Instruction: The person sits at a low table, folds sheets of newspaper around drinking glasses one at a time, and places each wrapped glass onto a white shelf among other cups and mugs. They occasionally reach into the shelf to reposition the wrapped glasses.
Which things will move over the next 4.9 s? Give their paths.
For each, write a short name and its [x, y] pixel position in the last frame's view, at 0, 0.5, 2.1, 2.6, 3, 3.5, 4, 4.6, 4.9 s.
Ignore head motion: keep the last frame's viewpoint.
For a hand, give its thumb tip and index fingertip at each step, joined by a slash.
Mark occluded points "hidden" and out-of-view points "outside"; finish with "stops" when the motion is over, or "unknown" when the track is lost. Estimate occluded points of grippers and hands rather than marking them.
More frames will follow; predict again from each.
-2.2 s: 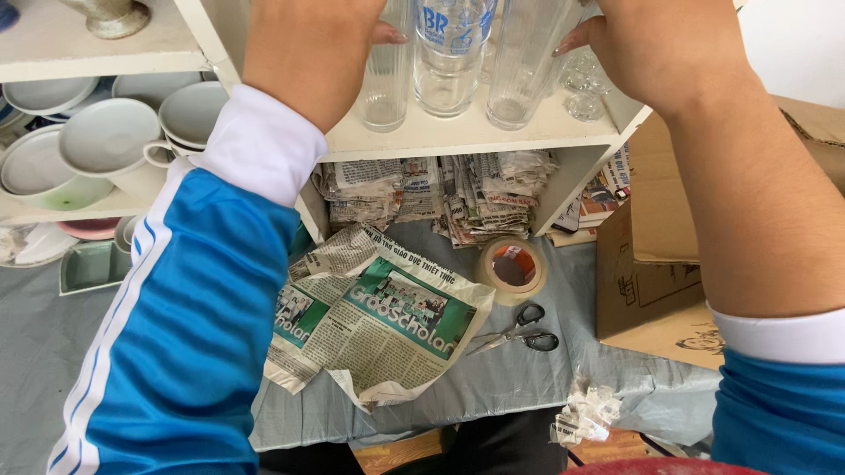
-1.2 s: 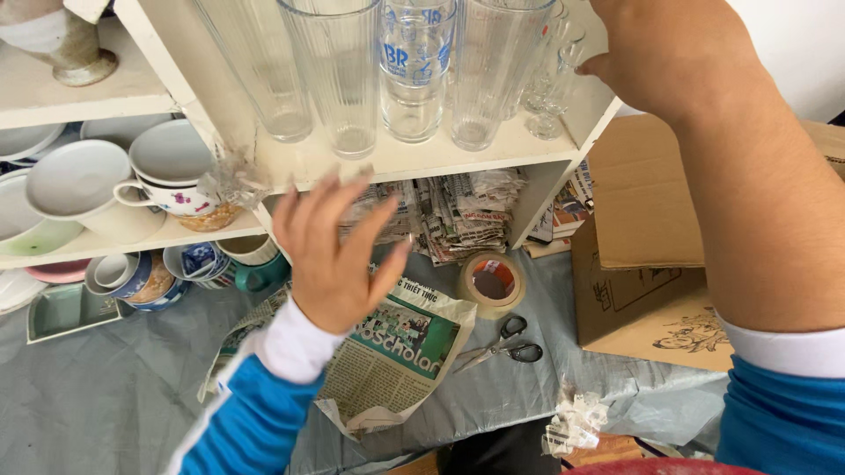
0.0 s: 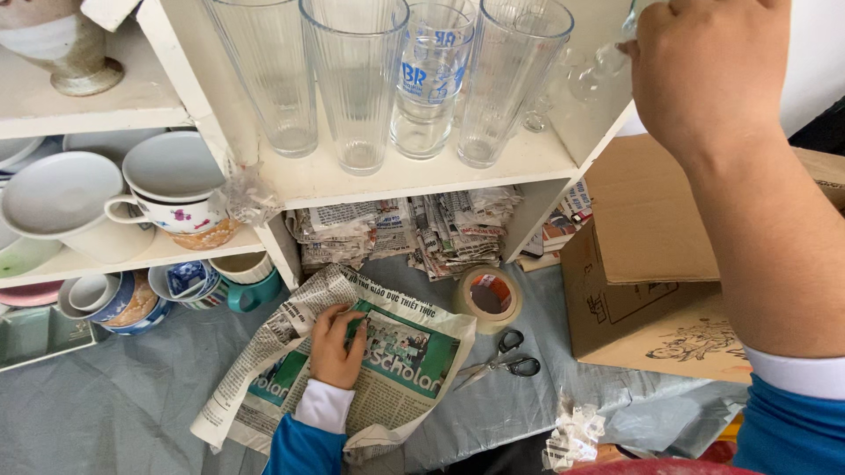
newspaper sheet with green pictures: [341, 363] [342, 363] [344, 365] [340, 361] [350, 378] [314, 352] stops
tall ribbed clear glass: [506, 82] [506, 82] [506, 82] [506, 82] [506, 82] [506, 82] [489, 105] [493, 142] [497, 143]
small stemmed clear glass: [601, 63] hidden [545, 121] stops
left hand: [362, 326]/[358, 314] [360, 327]/[357, 317] [360, 326]/[358, 319] [353, 335]/[349, 328] [364, 331]/[360, 320] [528, 114]/[522, 24] [504, 180]/[486, 162] [503, 208]/[498, 195] [507, 206]/[501, 194]

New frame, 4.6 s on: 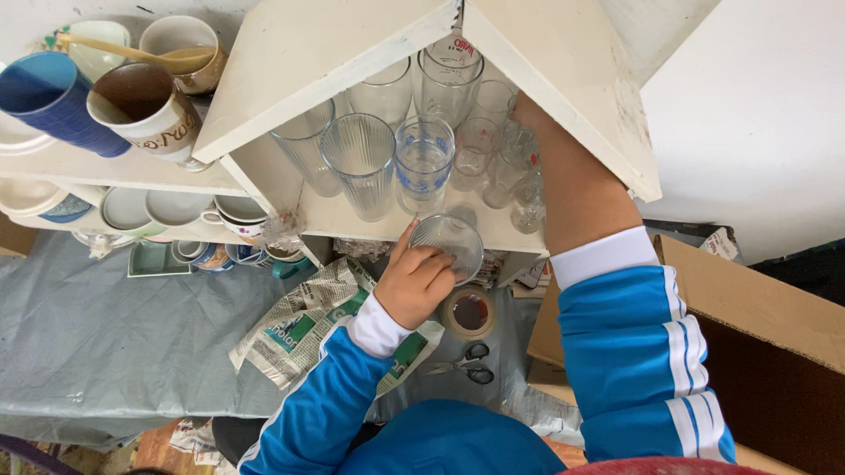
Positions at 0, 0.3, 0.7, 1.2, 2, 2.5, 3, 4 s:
tall ribbed clear glass: [448, 243] [450, 244] [457, 243] [484, 234] [487, 229] [490, 225] [511, 216] [501, 220]
small clear shot glass: hidden hidden hidden hidden [521, 116] [525, 107] [538, 84] [521, 52]
left hand: [456, 282]/[452, 274] [461, 281]/[454, 275] [468, 278]/[457, 275] [482, 269]/[480, 267] [482, 270]/[480, 266] [475, 267]/[475, 264] [489, 259]/[486, 257] [487, 261]/[485, 259]
right hand: [527, 86]/[529, 50] [528, 87]/[525, 47] [527, 89]/[529, 60] [522, 92]/[525, 72] [521, 114]/[527, 107] [530, 107]/[534, 104] [540, 86]/[548, 81] [517, 77]/[524, 75]

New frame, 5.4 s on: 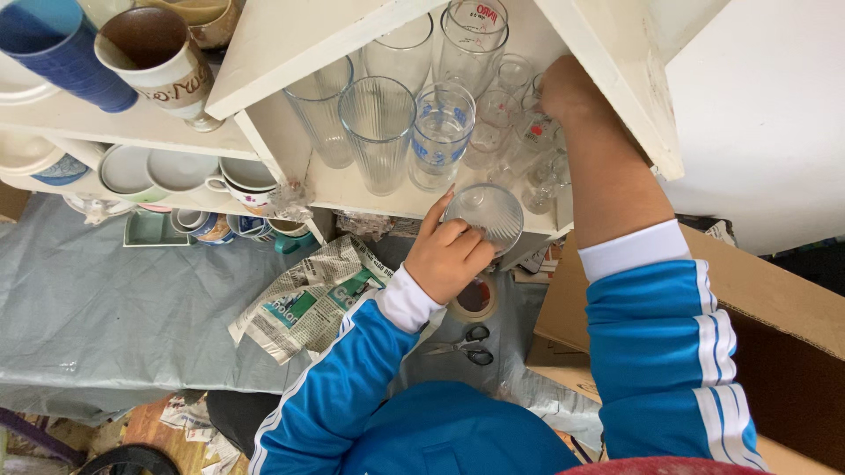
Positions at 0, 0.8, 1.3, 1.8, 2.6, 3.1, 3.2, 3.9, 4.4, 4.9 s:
small clear shot glass: [537, 92] [534, 98] [552, 64] [565, 49] [535, 68] [506, 113] [506, 113] [536, 108] [551, 98] [559, 95]
right hand: [543, 101]/[553, 94] [555, 96]/[564, 87] [571, 86]/[580, 71] [577, 100]/[575, 81] [540, 81]/[542, 77] [509, 115]/[511, 103] [507, 116]/[511, 104] [536, 126]/[535, 98] [561, 91]/[567, 77] [583, 76]/[587, 65]

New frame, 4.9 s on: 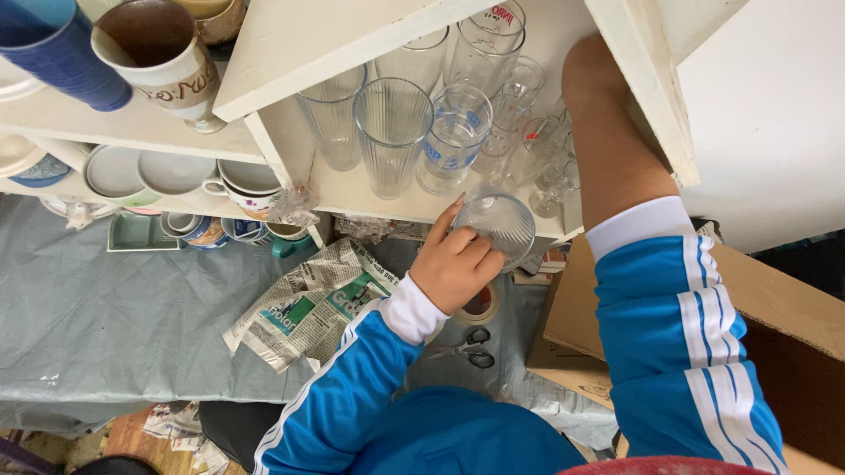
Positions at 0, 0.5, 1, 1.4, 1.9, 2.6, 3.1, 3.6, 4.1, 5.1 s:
newspaper sheet with green pictures: [314, 303] [314, 303] [314, 303] [314, 303] [314, 303] [314, 303] [314, 303] [314, 303] [314, 303] [348, 313]
tall ribbed clear glass: [494, 227] [485, 224] [486, 217] [484, 216] [504, 188] [536, 185] [539, 159] [542, 158] stops
small clear glass with red logo: [527, 150] [527, 150] [534, 145] [532, 116] [558, 103] [558, 103] [558, 103] [558, 103] [558, 103] hidden
left hand: [488, 263]/[490, 259] [491, 261]/[486, 255] [485, 257]/[489, 248] [484, 254]/[488, 247] [518, 237]/[508, 227] [558, 187]/[566, 146] [453, 160]/[443, 131] [469, 163]/[458, 131] [407, 254]/[394, 230] [375, 391]/[384, 369]
right hand: [585, 79]/[589, 68] [572, 164]/[564, 145] [550, 160]/[554, 157] [547, 127]/[557, 122] [564, 162]/[556, 125] [572, 191]/[571, 156] [555, 182]/[560, 175] [562, 192]/[571, 146] [569, 252]/[572, 198] [442, 383]/[432, 330]

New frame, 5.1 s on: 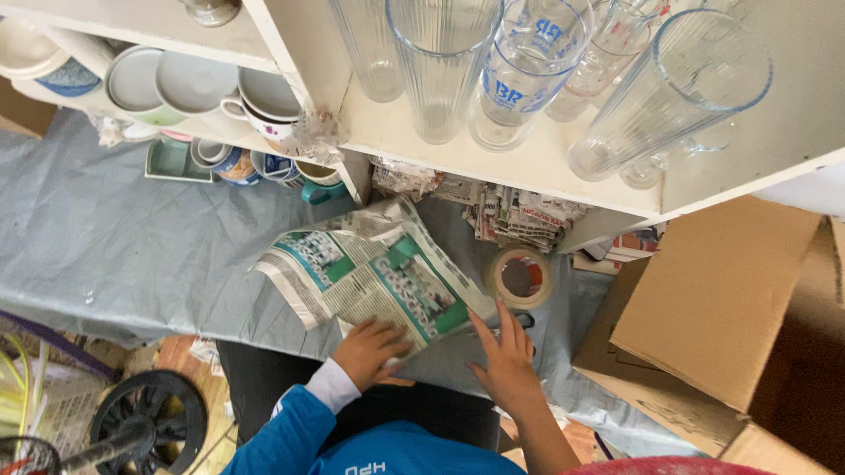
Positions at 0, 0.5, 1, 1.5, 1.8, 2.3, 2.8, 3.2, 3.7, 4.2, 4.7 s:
newspaper sheet with green pictures: [376, 277] [371, 356] [348, 385] [354, 377] [359, 366] [358, 389] [359, 386] [360, 391] [347, 391] [324, 387] [336, 363]
left hand: [396, 364]/[409, 342] [334, 420]/[342, 387] [313, 403]/[305, 386] [360, 417]/[364, 410] [381, 423]/[378, 401] [376, 421]/[372, 417] [380, 435]/[381, 409] [373, 431]/[373, 412] [326, 415]/[328, 412] [263, 401]/[270, 398] [278, 351]/[275, 328]
right hand: [469, 371]/[466, 310] [444, 431]/[435, 414] [423, 443]/[420, 431] [381, 467]/[396, 423] [413, 408]/[418, 402] [422, 423]/[424, 419] [409, 434]/[426, 415] [418, 439]/[428, 429] outside/[430, 433] [429, 389]/[398, 381] [415, 352]/[418, 335]

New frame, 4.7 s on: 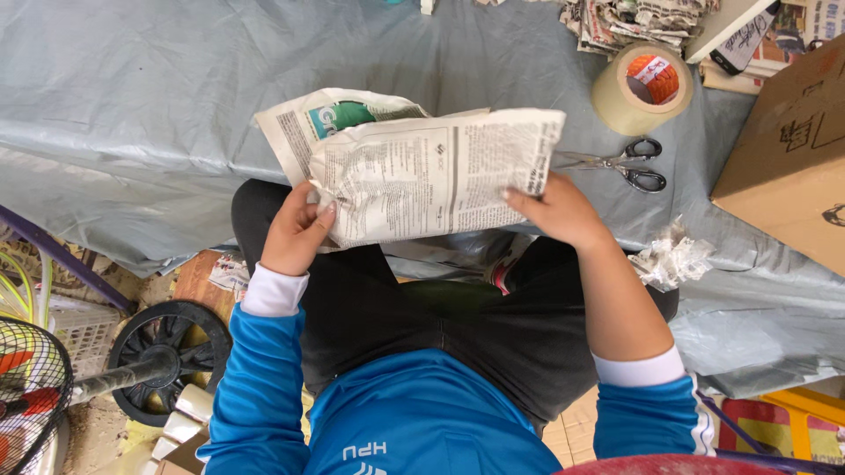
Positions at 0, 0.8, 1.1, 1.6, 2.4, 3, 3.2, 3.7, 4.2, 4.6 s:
newspaper sheet with green pictures: [422, 172] [397, 149] [397, 143] [391, 124] [406, 107] [462, 155] [461, 156] [453, 167] stops
left hand: [325, 211]/[320, 185] [309, 175]/[262, 151] [317, 131]/[274, 106] [302, 106]/[249, 64] [461, 201]/[430, 138] [480, 151]/[453, 92] [481, 157]/[457, 99] [466, 172]/[479, 115] [375, 188]/[372, 159] [471, 183]/[473, 121]
right hand: [505, 196]/[503, 182] [475, 158]/[492, 147] [480, 134]/[500, 150] [470, 126]/[491, 113] [493, 109]/[507, 129] [542, 199]/[559, 222] [523, 186]/[543, 159] [523, 259]/[506, 211] [537, 247]/[526, 222] [520, 267]/[507, 235]

